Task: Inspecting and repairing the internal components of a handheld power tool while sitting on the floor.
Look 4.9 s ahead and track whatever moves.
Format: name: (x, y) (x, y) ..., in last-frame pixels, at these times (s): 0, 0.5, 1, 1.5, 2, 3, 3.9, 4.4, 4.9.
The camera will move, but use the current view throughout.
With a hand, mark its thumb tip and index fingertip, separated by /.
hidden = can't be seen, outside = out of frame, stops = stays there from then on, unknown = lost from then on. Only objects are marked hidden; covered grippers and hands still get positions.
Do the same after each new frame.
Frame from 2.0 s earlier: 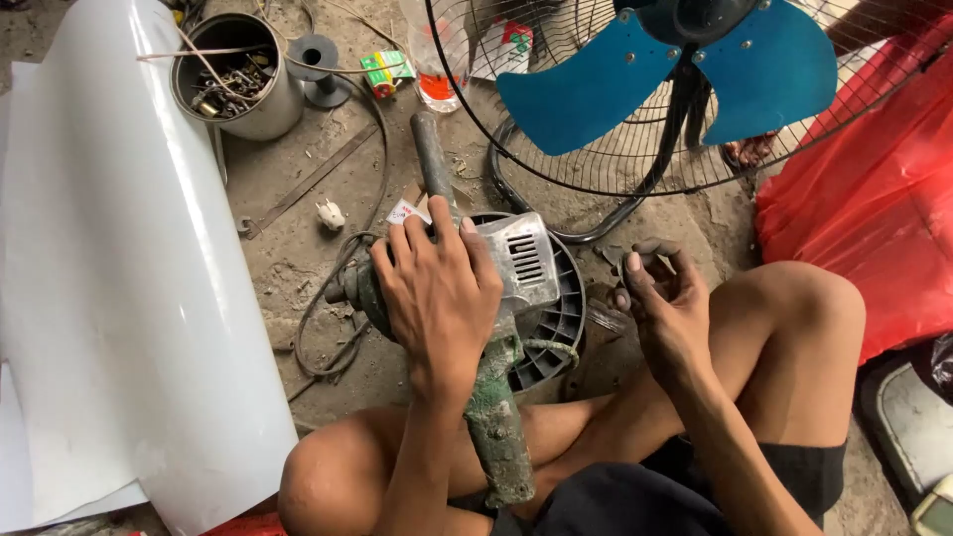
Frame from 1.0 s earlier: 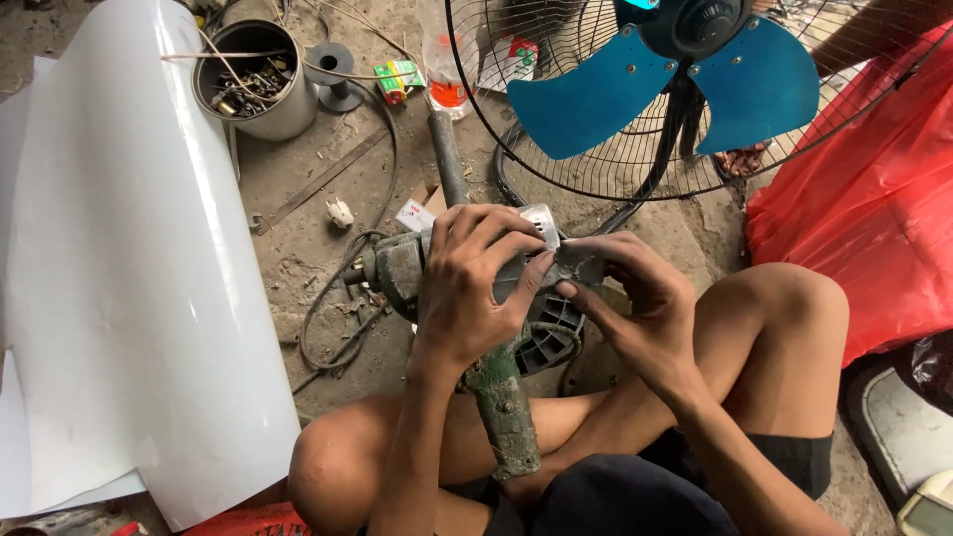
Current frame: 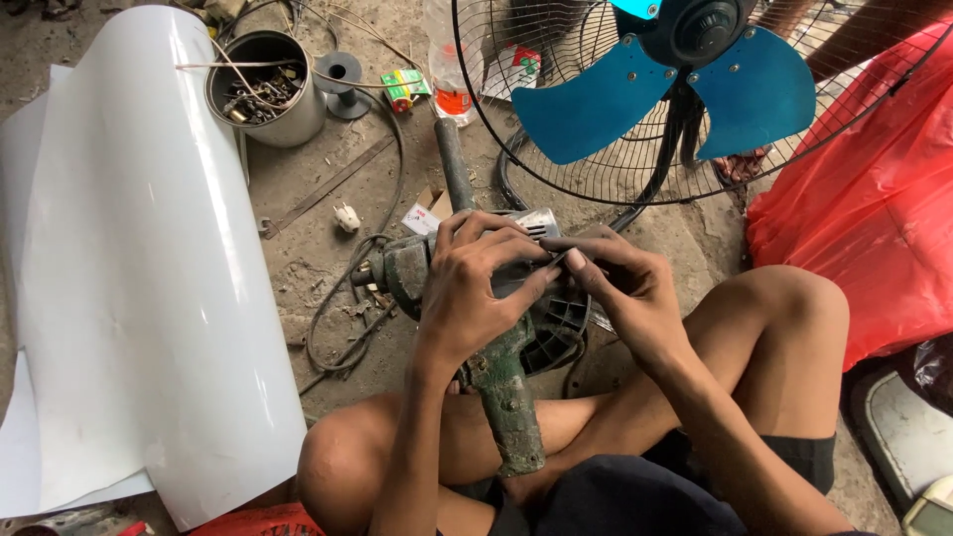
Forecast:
small dark gray sandpaper piece: (554, 259) (562, 255) (584, 258) (580, 261) (581, 283) (585, 269) (569, 244) (578, 258) (581, 261)
left hand: (552, 271)/(544, 261) (545, 267)/(544, 257) (510, 214)/(485, 196) (533, 211)/(460, 185) (524, 210)/(454, 190) (523, 213)/(457, 192) (517, 212)/(454, 189) (513, 207)/(454, 188) (509, 203)/(454, 182)
right hand: (567, 258)/(552, 246) (564, 252)/(568, 234) (556, 264)/(570, 248) (554, 280)/(569, 268) (558, 290)/(572, 281) (548, 285)/(568, 278) (542, 243)/(561, 242) (543, 261)/(563, 262) (544, 277)/(563, 276)

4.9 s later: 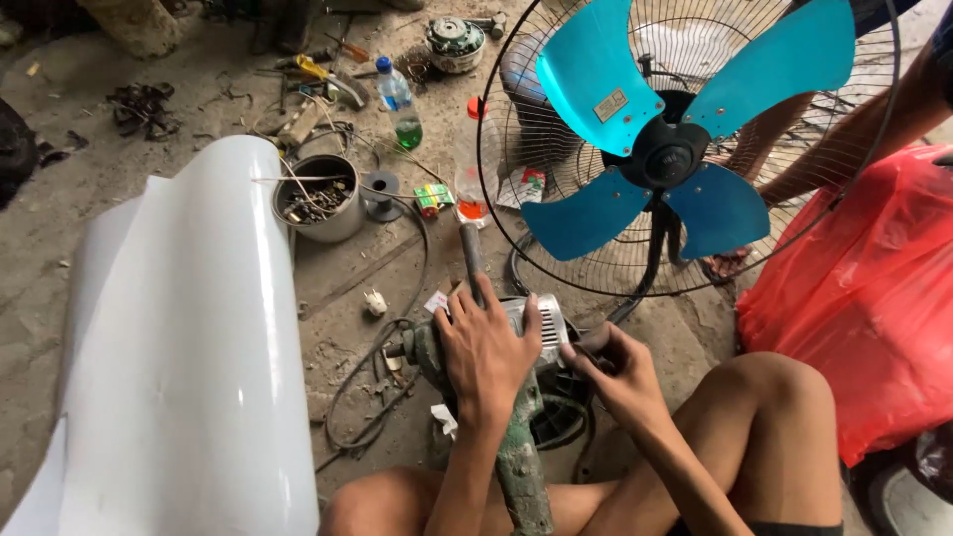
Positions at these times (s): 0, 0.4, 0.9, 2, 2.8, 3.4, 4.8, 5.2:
small dark gray sandpaper piece: (590, 342) (593, 335) (592, 335) (552, 325) (556, 328) (555, 328) (604, 346) (596, 341)
left hand: (527, 292)/(479, 275) (530, 291)/(479, 276) (535, 303)/(513, 289) (559, 334)/(553, 322) (552, 329)/(547, 330) (552, 330)/(551, 329) (538, 331)/(538, 296) (537, 299)/(488, 284)
right hand: (558, 357)/(575, 356) (563, 346)/(574, 346) (573, 341)/(574, 335) (547, 322)/(557, 317) (546, 329)/(556, 323) (553, 328)/(561, 325) (585, 351)/(584, 345) (573, 354)/(589, 355)

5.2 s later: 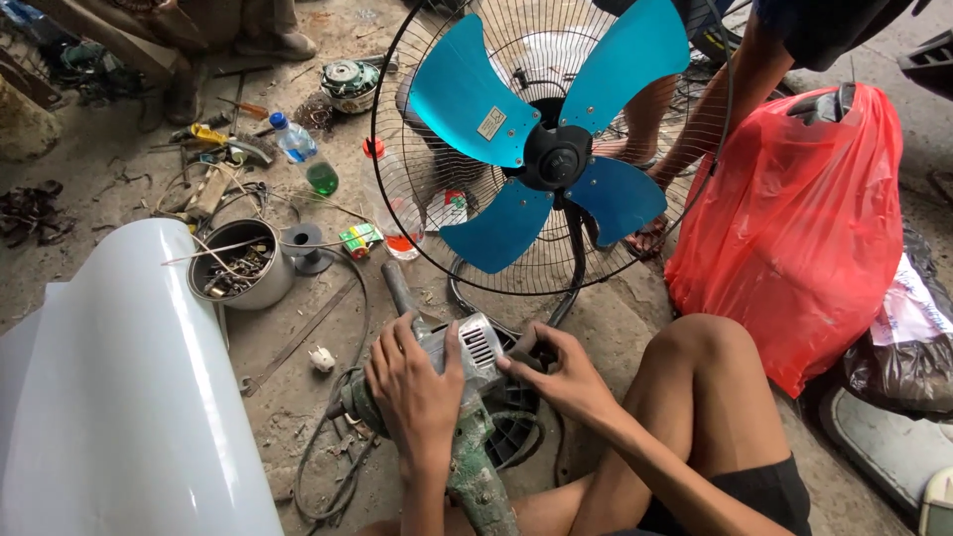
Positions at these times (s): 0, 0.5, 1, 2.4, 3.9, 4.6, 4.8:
right hand: (504, 367)/(519, 364) (492, 358)/(515, 360) (494, 373)/(508, 368) (482, 348)/(504, 349) (491, 358)/(511, 359) stops

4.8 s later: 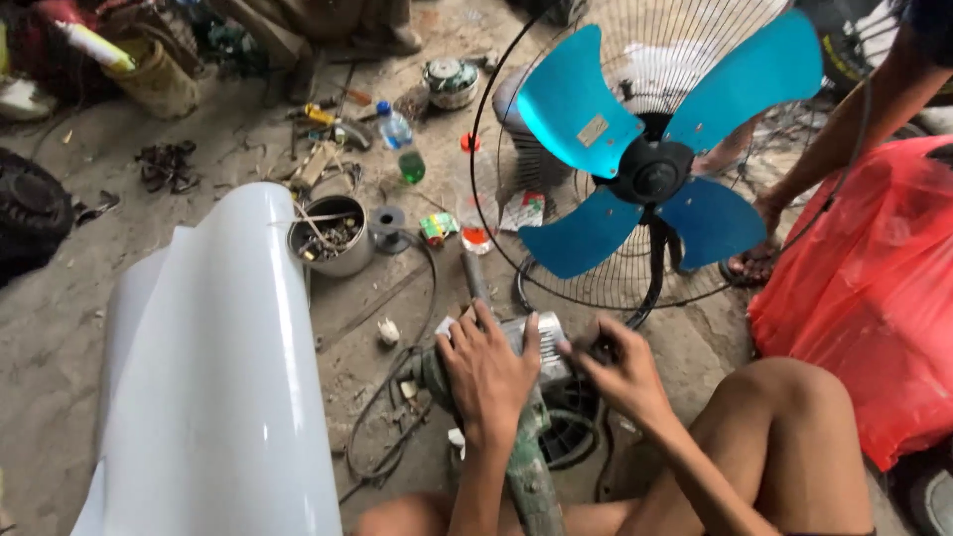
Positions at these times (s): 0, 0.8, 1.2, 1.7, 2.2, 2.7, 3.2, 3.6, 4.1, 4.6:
small dark gray sandpaper piece: (585, 342) (576, 358) (575, 364) (579, 363) (575, 350) (582, 360) (576, 353) (576, 362) (571, 345) (575, 364)
right hand: (562, 352)/(580, 358) (562, 373)/(571, 366) (562, 384)/(569, 372) (564, 378)/(577, 368) (556, 364)/(570, 352) (568, 370)/(573, 363) (562, 362)/(572, 352) (562, 372)/(572, 358) (558, 358)/(568, 342) (564, 379)/(568, 362)

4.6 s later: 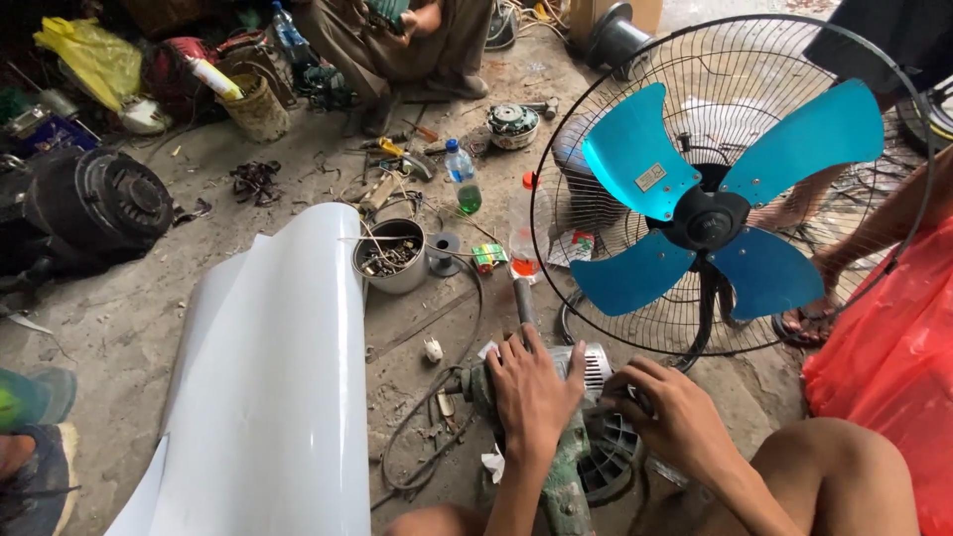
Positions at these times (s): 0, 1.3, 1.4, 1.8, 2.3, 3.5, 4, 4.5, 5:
small dark gray sandpaper piece: (619, 396) (635, 387) (637, 389) (649, 386) (652, 385) (654, 389) (644, 397) (642, 389) (641, 389)
right hand: (608, 410)/(613, 393) (623, 400)/(623, 385) (625, 400)/(625, 389) (634, 398)/(638, 395) (632, 404)/(634, 383) (635, 402)/(634, 385) (628, 408)/(624, 391) stops

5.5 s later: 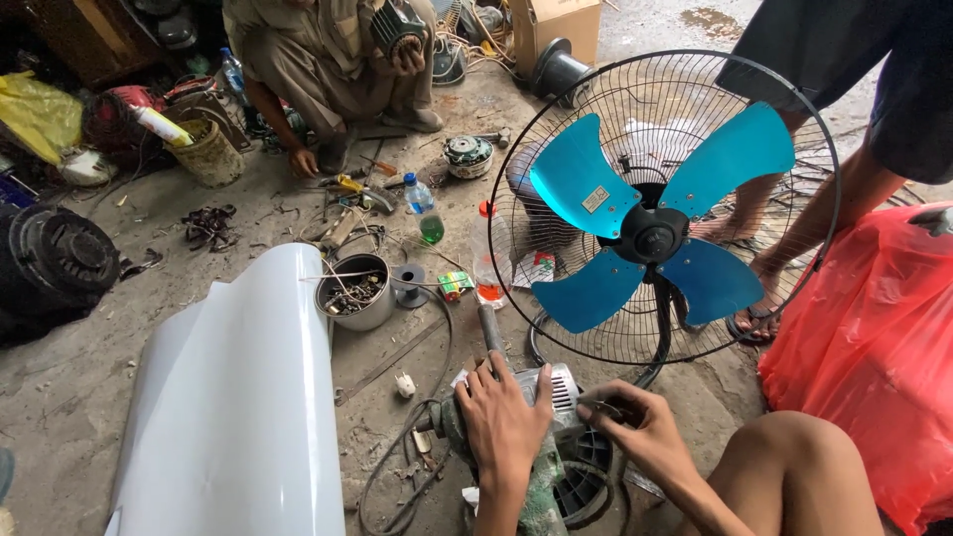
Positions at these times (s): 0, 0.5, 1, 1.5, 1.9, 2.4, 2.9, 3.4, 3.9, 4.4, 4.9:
small dark gray sandpaper piece: (599, 406) (593, 401) (594, 402) (590, 396) (589, 394) (601, 415) (588, 398) (592, 412) (588, 407) (584, 385) (600, 409)
left hand: (546, 365)/(488, 354) (547, 364)/(490, 352) (545, 364)/(489, 352) (545, 362)/(488, 353) (544, 363)/(488, 352) (541, 365)/(485, 350) (538, 367)/(484, 354) (537, 367)/(493, 360) (533, 366)/(489, 359) (532, 363)/(490, 358) (525, 359)/(487, 353)
right hand: (583, 421)/(580, 402) (576, 415)/(579, 407) (575, 412)/(585, 407) (569, 399)/(585, 400) (568, 395)/(584, 396) (581, 424)/(600, 431) (564, 402)/(584, 410) (564, 418)/(581, 417) (559, 419)/(578, 421) (554, 389)/(574, 397) (558, 416)/(584, 430)

